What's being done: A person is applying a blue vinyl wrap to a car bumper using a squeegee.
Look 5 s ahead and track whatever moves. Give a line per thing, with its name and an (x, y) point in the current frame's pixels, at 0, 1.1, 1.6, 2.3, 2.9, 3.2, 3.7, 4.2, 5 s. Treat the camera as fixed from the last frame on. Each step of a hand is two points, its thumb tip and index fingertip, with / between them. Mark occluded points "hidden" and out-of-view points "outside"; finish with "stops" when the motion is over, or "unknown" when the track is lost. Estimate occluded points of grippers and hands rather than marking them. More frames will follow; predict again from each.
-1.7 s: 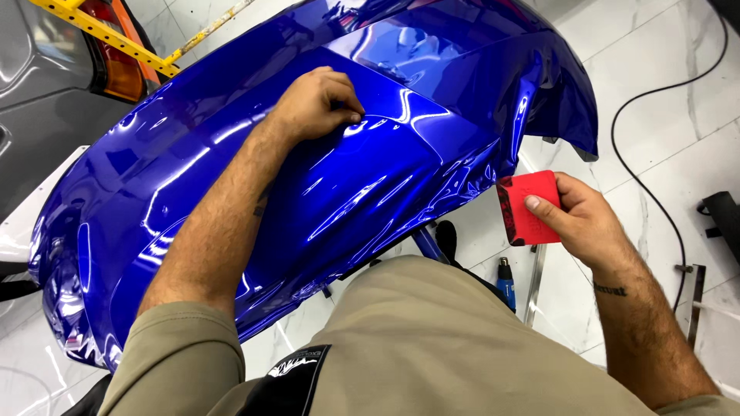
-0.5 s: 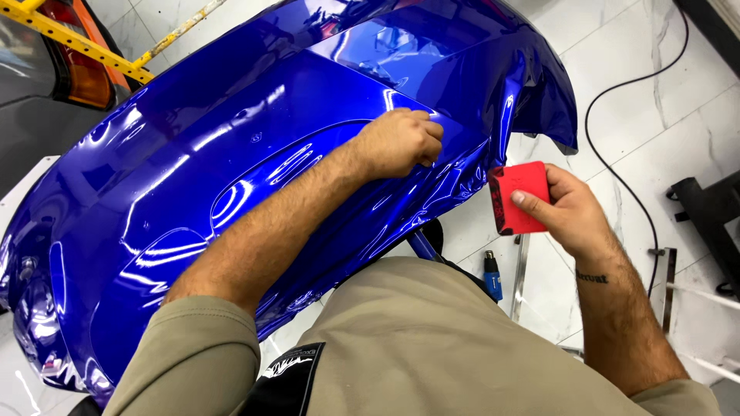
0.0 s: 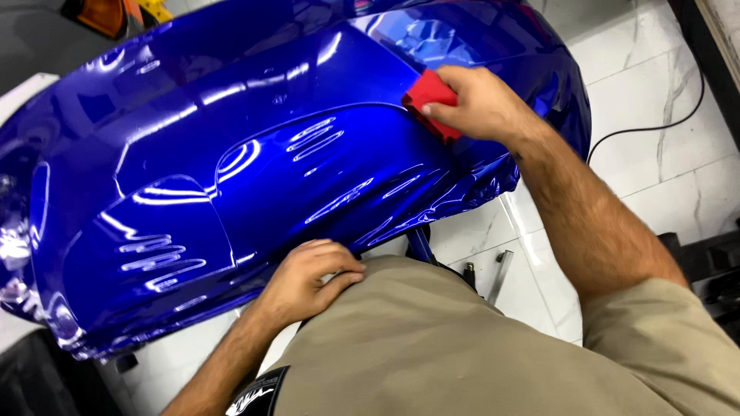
red squeegee: (432, 104) (450, 130) (406, 47) (480, 111) (469, 49) (448, 72) (432, 29) outside (404, 30)
left hand: (367, 279)/(366, 276) (324, 295)/(331, 292) (326, 299)/(333, 294) (360, 276)/(366, 270) (433, 248)/(426, 240) (429, 241)/(427, 236) (429, 245)/(421, 235) (439, 232)/(426, 235) (434, 225)/(421, 236)
right hand: (428, 116)/(437, 99) (442, 137)/(455, 122) (399, 59)/(407, 42) (471, 117)/(482, 99) (467, 48)/(474, 37) (439, 74)/(457, 67) (420, 26)/(431, 25) outside (401, 29)/(403, 5)

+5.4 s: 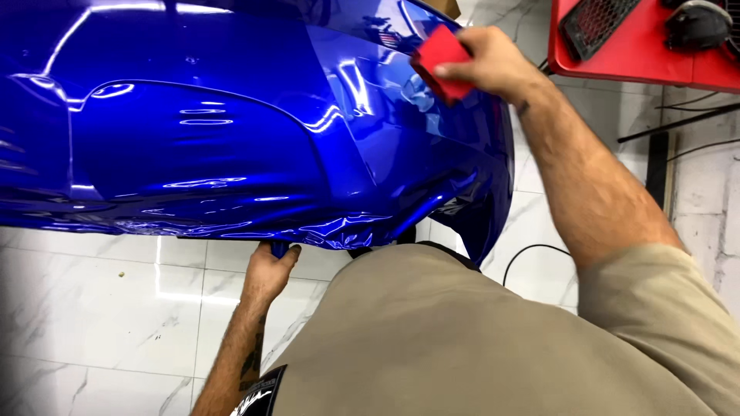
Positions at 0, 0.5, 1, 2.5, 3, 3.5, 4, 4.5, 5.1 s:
red squeegee: (442, 64) (425, 97) (364, 92) (372, 80) (389, 97) (485, 118) (492, 123) (491, 119) (486, 122)
left hand: (297, 248)/(290, 247) (300, 249)/(287, 250) (298, 247)/(287, 248) (299, 249)/(289, 248) (336, 184)/(325, 184) (367, 124)/(354, 114) (357, 127)/(349, 127) (366, 170)/(365, 167) (383, 210)/(382, 207)
right hand: (436, 77)/(449, 71) (416, 103)/(431, 89) (360, 94)/(378, 81) (382, 108)/(390, 91) (384, 112)/(397, 93) (470, 113)/(478, 111) (478, 116)/(487, 116) (478, 113)/(487, 112) (472, 116)/(480, 115)

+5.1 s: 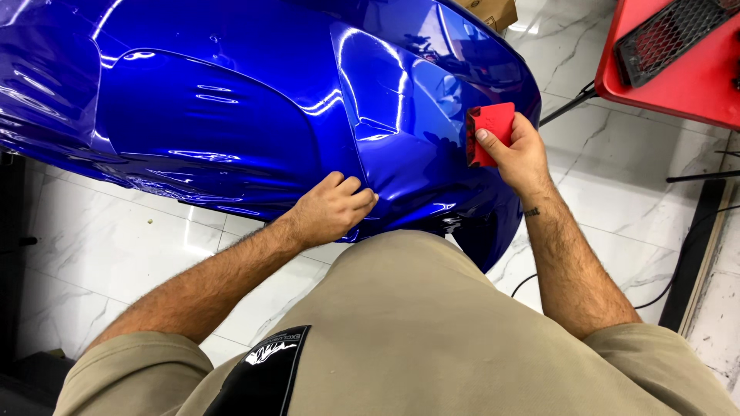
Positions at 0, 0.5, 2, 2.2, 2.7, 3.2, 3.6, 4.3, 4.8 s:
red squeegee: (489, 134) (496, 157) (553, 170) (550, 169) (545, 167) (535, 168) (536, 175) (531, 171) (525, 174)
left hand: (365, 206)/(366, 203) (375, 218)/(375, 214) (352, 135)/(351, 125) (353, 129)/(349, 121) (355, 125)/(348, 114) (374, 128)/(360, 95) (365, 141)/(364, 93) (352, 165)/(353, 161) (362, 187)/(359, 149)
right hand: (476, 126)/(486, 125) (485, 149)/(495, 147) (541, 166)/(548, 164) (540, 163)/(547, 161) (537, 163)/(543, 154) (526, 165)/(532, 154) (529, 170)/(536, 159) (522, 164)/(530, 162) (516, 166)/(523, 163)

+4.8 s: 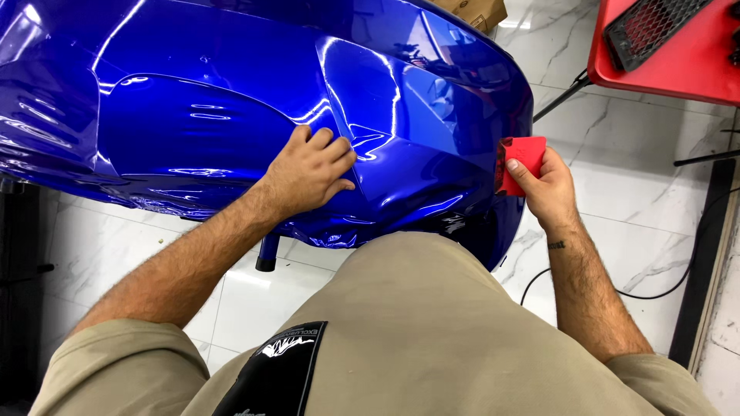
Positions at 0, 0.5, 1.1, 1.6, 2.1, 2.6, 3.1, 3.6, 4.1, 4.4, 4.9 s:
red squeegee: (520, 165) (527, 171) (490, 178) (380, 187) (372, 185) (360, 153) (368, 98) (355, 130) (373, 136) (357, 137) (372, 149)
left hand: (357, 189)/(352, 152) (355, 190)/(357, 182) (360, 206)/(363, 199) (340, 268)/(336, 273) (307, 223)/(307, 217) (310, 222)/(315, 211) (312, 221)/(329, 213) (304, 220)/(319, 211) (301, 221)/(319, 210) stops
right hand: (510, 159)/(517, 155) (516, 163)/(524, 161) (480, 177)/(491, 167) (379, 193)/(381, 182) (370, 193)/(376, 181) (358, 165)/(366, 151) (364, 100)/(368, 91) (366, 125)/(345, 131) (374, 134)/(360, 137) (370, 131)/(357, 123) (374, 148)/(364, 144)

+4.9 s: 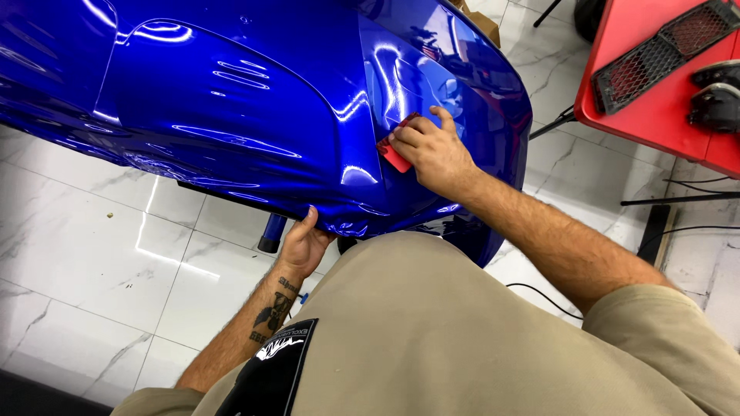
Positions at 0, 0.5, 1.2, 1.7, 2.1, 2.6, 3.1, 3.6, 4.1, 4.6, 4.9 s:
red squeegee: (401, 144) (405, 123) (405, 138) (452, 103) (408, 119) (462, 90) (401, 137) (432, 108) (459, 150) (418, 129) (494, 167)
right hand: (404, 145)/(394, 139) (397, 119)/(404, 112) (399, 135)/(410, 131) (434, 98)/(441, 100) (402, 109)/(412, 105) (445, 88)/(454, 78) (407, 143)/(392, 134) (434, 113)/(421, 108) (459, 153)/(442, 150) (418, 135)/(408, 128) (492, 169)/(474, 166)

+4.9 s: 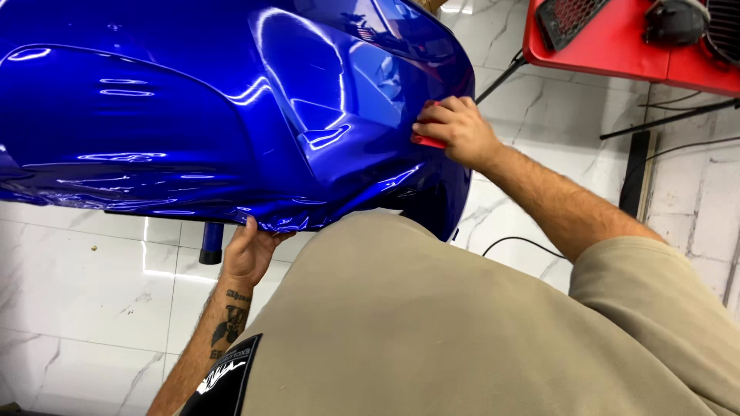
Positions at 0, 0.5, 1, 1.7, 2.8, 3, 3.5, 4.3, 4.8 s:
red squeegee: (430, 129) (462, 125) (383, 89) (461, 84) (475, 158) (459, 104) (472, 165) (452, 132) (474, 143)
left hand: (247, 216)/(271, 204) (298, 249)/(301, 219) (313, 249)/(316, 238) (372, 252)/(368, 242) (282, 219)/(282, 206) (289, 211)/(287, 199) (300, 209)/(297, 206) (287, 212)/(287, 208) (282, 212)/(286, 212)
right hand: (429, 132)/(411, 132) (463, 123)/(451, 122) (378, 92)/(376, 96) (451, 85)/(456, 72) (461, 146)/(475, 146) (448, 99)/(462, 96) (455, 155)/(467, 154) (449, 128)/(458, 121) (462, 138)/(474, 134)

